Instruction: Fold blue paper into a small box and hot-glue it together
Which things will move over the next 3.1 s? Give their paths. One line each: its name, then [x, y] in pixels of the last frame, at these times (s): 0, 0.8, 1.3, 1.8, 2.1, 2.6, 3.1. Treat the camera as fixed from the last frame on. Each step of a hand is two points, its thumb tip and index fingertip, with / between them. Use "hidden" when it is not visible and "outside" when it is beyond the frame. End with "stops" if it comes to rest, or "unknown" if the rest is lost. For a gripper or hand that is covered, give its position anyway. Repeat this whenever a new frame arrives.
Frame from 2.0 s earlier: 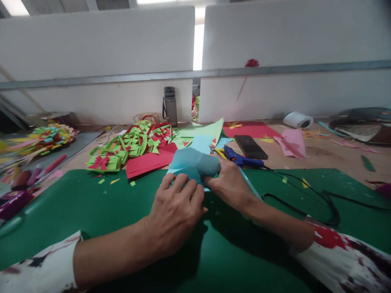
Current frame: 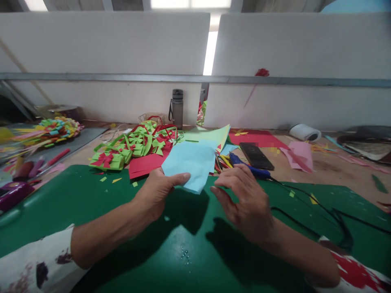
folded light blue paper: [190, 165] [193, 158] [194, 158] [192, 160] [193, 161] [203, 168] [193, 191]
left hand: [195, 176]/[188, 173] [202, 177]/[191, 175] [205, 182]/[197, 173] [203, 184]/[197, 180] [206, 184]/[200, 181] [161, 156]/[166, 156] [178, 189]/[178, 196]
right hand: [215, 187]/[214, 191] [213, 185]/[221, 203] [218, 185]/[220, 202] [218, 186]/[220, 198] [220, 182]/[220, 179] [223, 185]/[229, 206] [212, 195]/[223, 214]

